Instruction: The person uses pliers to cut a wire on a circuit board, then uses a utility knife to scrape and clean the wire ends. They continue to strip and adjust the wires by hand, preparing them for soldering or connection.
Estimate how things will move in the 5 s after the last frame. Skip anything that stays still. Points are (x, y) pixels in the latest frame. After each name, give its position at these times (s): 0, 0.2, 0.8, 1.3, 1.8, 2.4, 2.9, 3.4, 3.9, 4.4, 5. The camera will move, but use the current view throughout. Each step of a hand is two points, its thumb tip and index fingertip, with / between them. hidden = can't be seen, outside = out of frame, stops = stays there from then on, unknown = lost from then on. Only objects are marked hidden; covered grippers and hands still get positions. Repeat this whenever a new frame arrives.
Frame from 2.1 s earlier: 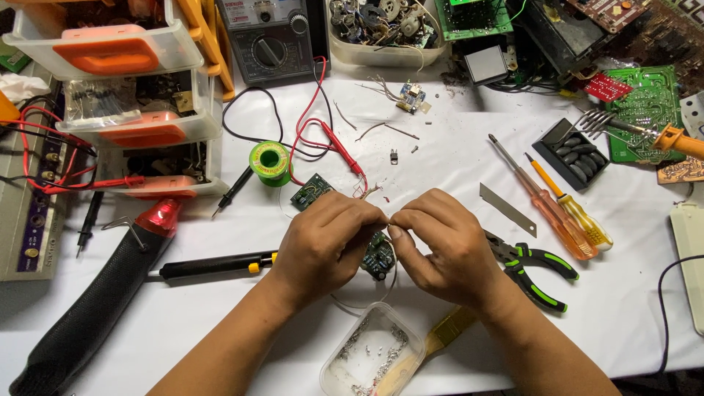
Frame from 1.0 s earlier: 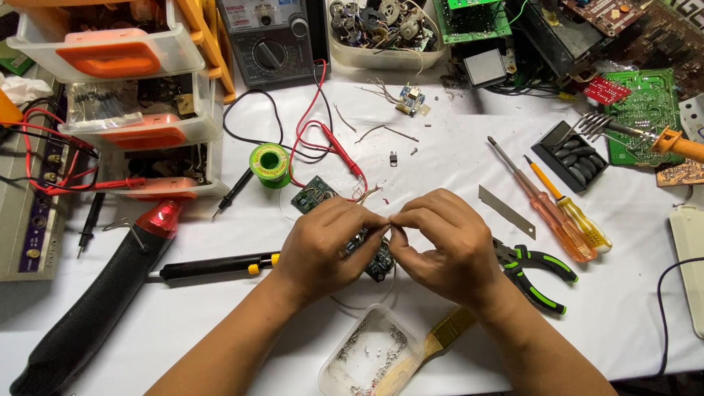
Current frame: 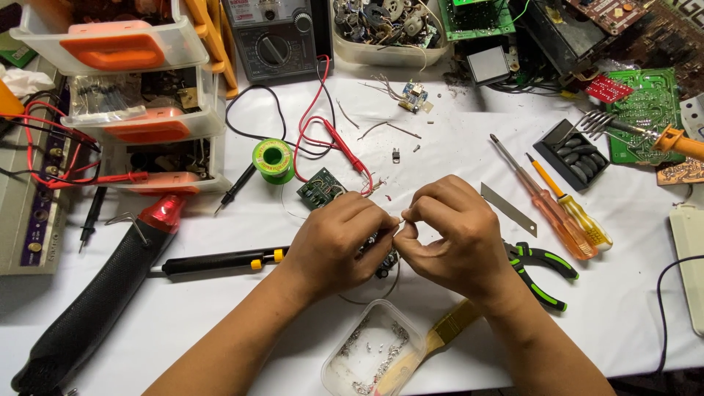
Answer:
thin white wire: (399, 225) (400, 224) (377, 206) (376, 201) (367, 197) (358, 192) (368, 200) (373, 207) (368, 205) (368, 202) (373, 205)
left hand: (395, 229)/(387, 233) (391, 228)/(385, 232) (372, 208)/(373, 207) (372, 201)/(375, 195) (361, 203)/(363, 200) (356, 198)/(354, 193) (362, 207)/(367, 203) (367, 209)/(374, 206) (362, 210)/(365, 208) (362, 209)/(364, 206) (368, 211)/(371, 207)
right hand: (417, 216)/(412, 225) (416, 214)/(412, 223) (465, 177)/(463, 183) (489, 154)/(481, 155) outside (425, 133)/(409, 117) (386, 212)/(385, 194) (381, 218)/(378, 200) (388, 208)/(374, 204) (387, 212)/(379, 199) (382, 216)/(375, 200)

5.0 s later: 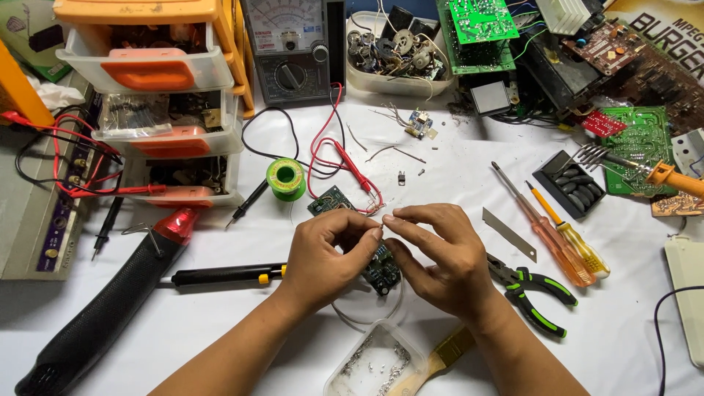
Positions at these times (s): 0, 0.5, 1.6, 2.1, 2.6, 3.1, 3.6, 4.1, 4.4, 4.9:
thin white wire: (382, 225) (383, 226) (389, 235) (383, 227) (382, 227) (383, 227) (389, 234) stops
left hand: (376, 231)/(379, 228) (376, 226)/(383, 226) (381, 235)/(389, 232) (376, 227)/(383, 226) (375, 227)/(381, 227) (376, 226)/(382, 226) (383, 234)/(390, 232) (387, 236)/(393, 236) (387, 247)/(393, 227) (384, 246)/(392, 218)
right hand: (390, 237)/(385, 221) (390, 237)/(390, 219) (396, 231)/(393, 221) (393, 236)/(390, 221) (393, 237)/(390, 218) (390, 237)/(387, 221) (396, 237)/(393, 217) (398, 238)/(399, 232) (396, 237)/(397, 236) (396, 233)/(398, 223)

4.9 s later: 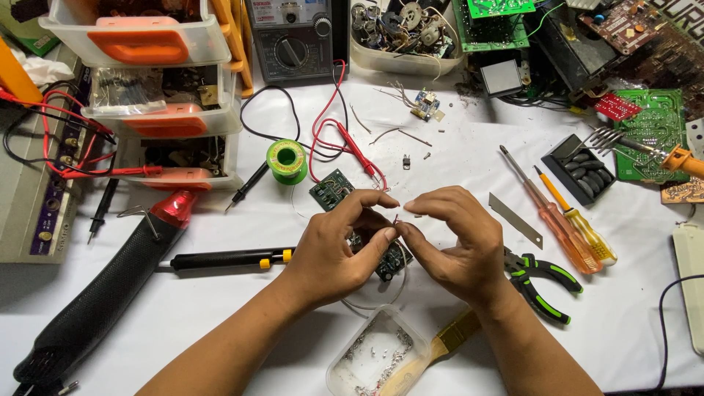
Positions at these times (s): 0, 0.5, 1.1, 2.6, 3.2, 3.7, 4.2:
left hand: (389, 232)/(397, 203) (390, 233)/(397, 197) (389, 230)/(396, 196) (388, 224)/(395, 229) (382, 218)/(393, 230) (394, 234)/(399, 223) (389, 238)/(405, 228)
right hand: (401, 219)/(404, 208) (399, 224)/(397, 207) (399, 222)/(398, 216) (409, 227)/(400, 233) (396, 230)/(392, 234) (404, 220)/(405, 228) (402, 235)/(399, 242)

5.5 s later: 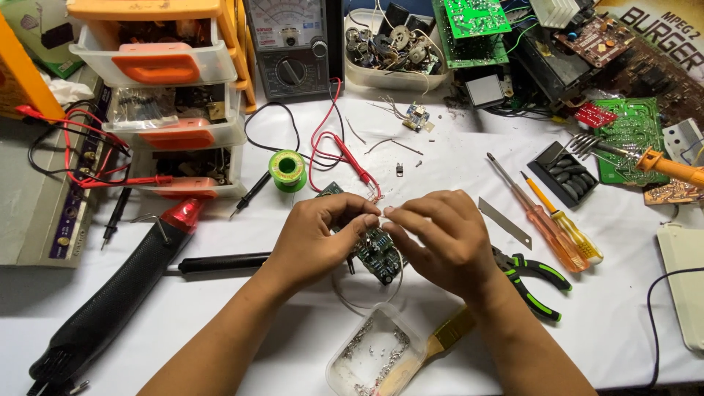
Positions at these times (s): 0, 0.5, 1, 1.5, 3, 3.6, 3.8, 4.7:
left hand: (372, 215)/(379, 209) (378, 229)/(388, 222) (377, 222)/(384, 215) (369, 211)/(376, 205) (380, 224)/(386, 215) (372, 214)/(377, 210) stops
right hand: (384, 218)/(386, 216) (394, 226)/(392, 236) (388, 220)/(387, 225) (397, 215)/(396, 210) (392, 218)/(389, 220) (389, 214)/(388, 209) (394, 210)/(386, 218) (390, 215)/(389, 210)

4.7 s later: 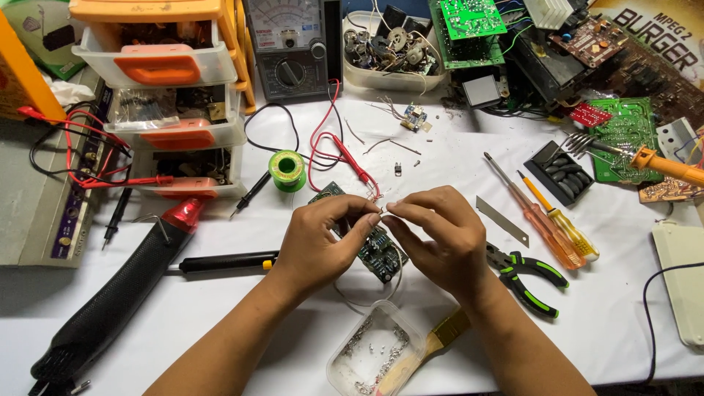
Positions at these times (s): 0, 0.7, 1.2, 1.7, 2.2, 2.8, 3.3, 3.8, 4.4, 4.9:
dark green circuit board with wires: (359, 233) (359, 233) (359, 233) (359, 233) (359, 233) (359, 233) (359, 233) (360, 232) (365, 234) (360, 205)
thin white wire: (382, 213) (382, 214) (386, 213) (389, 218) (383, 212) (380, 222) (380, 215) (407, 196) (411, 190) (430, 181)
left hand: (375, 214)/(379, 209) (376, 214)/(382, 209) (380, 217)/(386, 213) (382, 221)/(389, 217) (376, 217)/(381, 211) (377, 214)/(375, 201) (376, 216)/(376, 190) (326, 209)/(327, 192) (338, 212)/(322, 193) (341, 187)/(328, 170)
right hand: (388, 213)/(387, 208) (398, 219)/(399, 196) (400, 222)/(386, 206) (397, 223)/(389, 211) (418, 222)/(392, 209) (373, 231)/(377, 221) (377, 223)/(375, 218) (405, 201)/(401, 192) (411, 190)/(408, 186) (432, 182)/(430, 175)

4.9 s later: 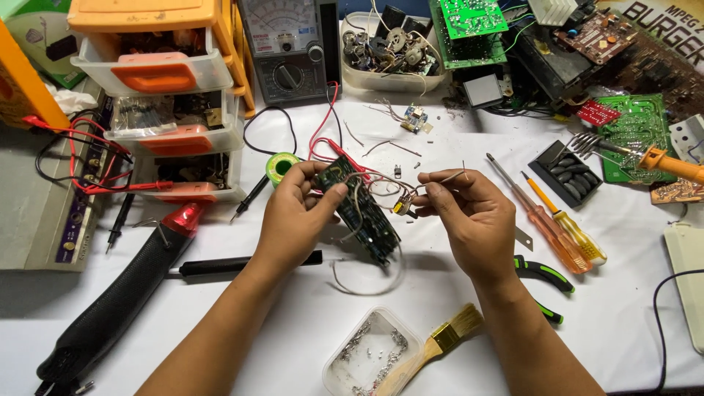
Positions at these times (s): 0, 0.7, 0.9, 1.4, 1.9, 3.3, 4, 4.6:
dark green circuit board with wires: (357, 209) (381, 194) (387, 199) (393, 206) (393, 208) (401, 223) (388, 212) (390, 214)
thin white wire: (427, 185) (437, 183) (425, 185) (430, 198) (426, 207) (419, 215) (422, 206) (406, 203)
left hand: (337, 191)/(325, 173) (368, 167)/(374, 154) (376, 179)/(382, 162) (388, 205)/(394, 179) (383, 207)/(390, 186) (395, 224)/(405, 195) (382, 204)/(378, 174) (393, 208)/(400, 179)
right hand: (428, 186)/(427, 179) (444, 176)/(443, 159) (432, 184)/(430, 170) (437, 198)/(441, 192) (433, 212)/(439, 205) (424, 222)/(427, 216) (427, 209)/(431, 203) (411, 208)/(409, 200)

